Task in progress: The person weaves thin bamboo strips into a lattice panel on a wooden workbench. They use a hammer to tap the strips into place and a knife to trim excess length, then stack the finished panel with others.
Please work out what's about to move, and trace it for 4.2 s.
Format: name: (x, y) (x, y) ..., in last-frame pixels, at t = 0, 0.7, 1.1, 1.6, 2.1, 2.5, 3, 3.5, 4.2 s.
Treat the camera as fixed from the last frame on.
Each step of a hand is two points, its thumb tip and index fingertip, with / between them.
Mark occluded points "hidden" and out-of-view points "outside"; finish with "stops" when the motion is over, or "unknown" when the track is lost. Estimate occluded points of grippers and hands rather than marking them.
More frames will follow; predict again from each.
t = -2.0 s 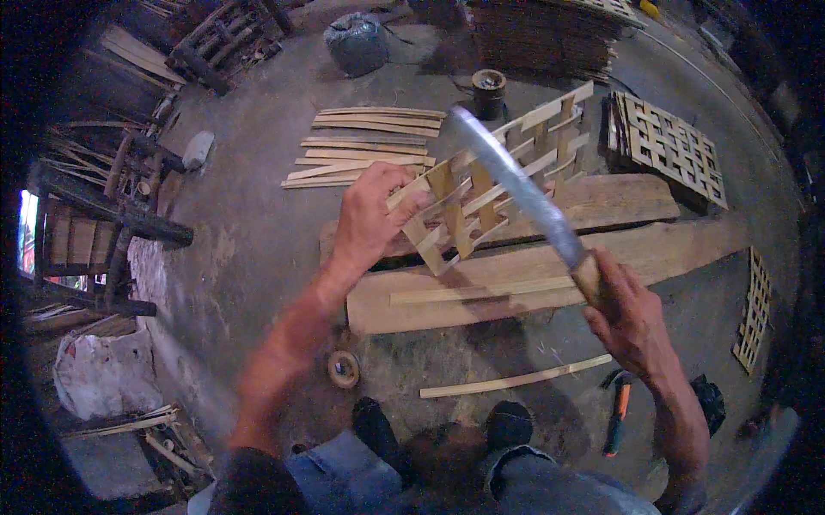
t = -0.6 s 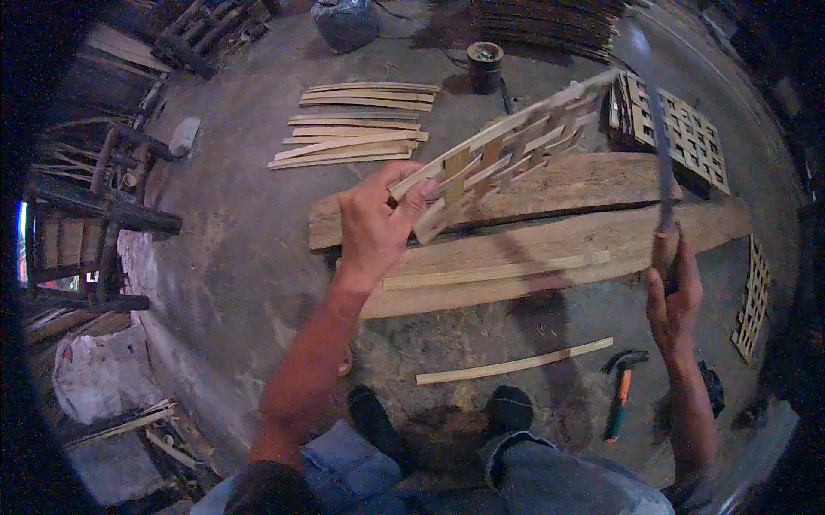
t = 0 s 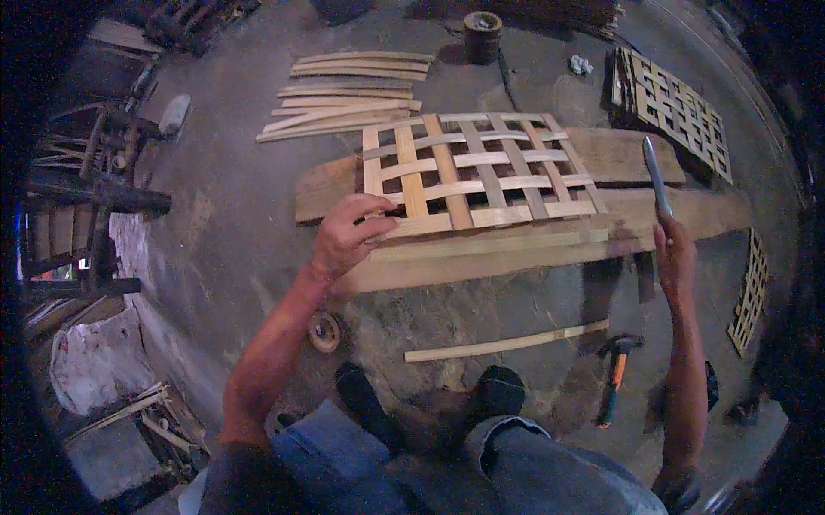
woven bamboo lattice panel: (480, 171) (489, 191) (481, 196) (484, 197) (482, 193) (488, 197) (486, 196) stops
long knife with wooden handle: (661, 200) (671, 217) stops
left hand: (386, 235)/(396, 220) (394, 270)/(397, 232) (387, 280)/(385, 226) (389, 281)/(384, 226) (383, 272)/(382, 222) (377, 273)/(378, 234) (375, 275)/(378, 240) stops
right hand: (657, 231)/(665, 213) (597, 233)/(597, 219) (612, 253)/(608, 228) (618, 248)/(608, 231) (612, 252)/(605, 233) (606, 253)/(605, 230) (601, 253)/(600, 231) (605, 244)/(604, 227) (607, 254)/(604, 226)

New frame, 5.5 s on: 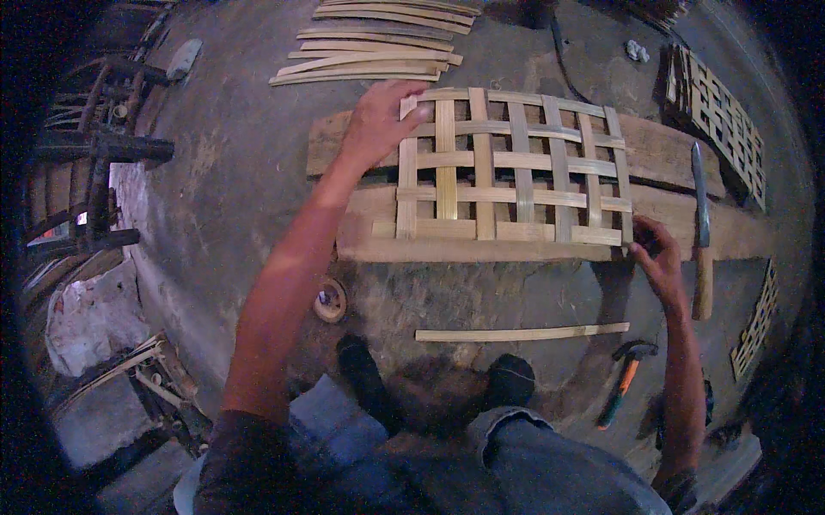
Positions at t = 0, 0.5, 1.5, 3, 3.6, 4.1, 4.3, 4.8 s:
left hand: (421, 114)/(422, 91) (436, 104)/(440, 89) (407, 120)/(408, 90) (438, 106)/(442, 90) stops
right hand: (632, 249)/(636, 222) (626, 255)/(633, 225) (621, 252)/(634, 209) (616, 254)/(631, 208) stops

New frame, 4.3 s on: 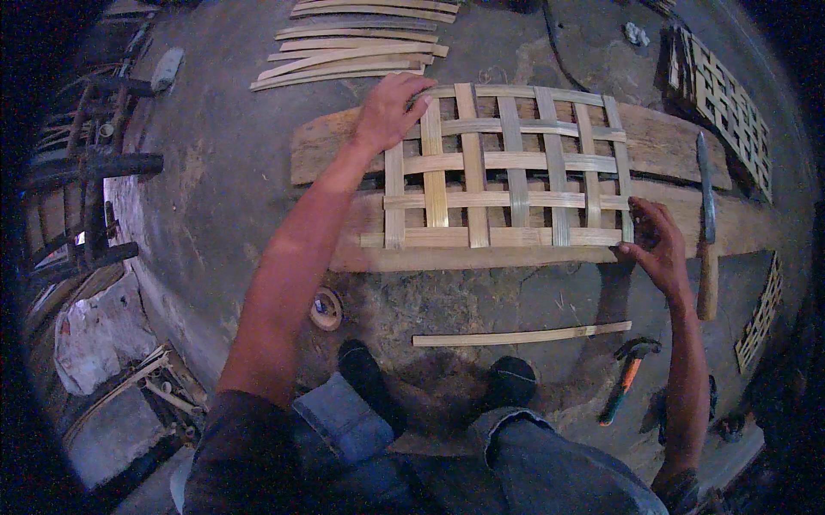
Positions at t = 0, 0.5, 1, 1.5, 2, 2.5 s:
left hand: (427, 100)/(430, 83) (425, 101)/(430, 84) (370, 128)/(365, 100) (358, 258)/(350, 223) (382, 253)/(381, 216) (402, 254)/(407, 223)
right hand: (621, 250)/(634, 202) (619, 249)/(632, 200) (645, 261)/(659, 226) (639, 254)/(643, 236) (636, 245)/(640, 227) (642, 245)/(642, 226)

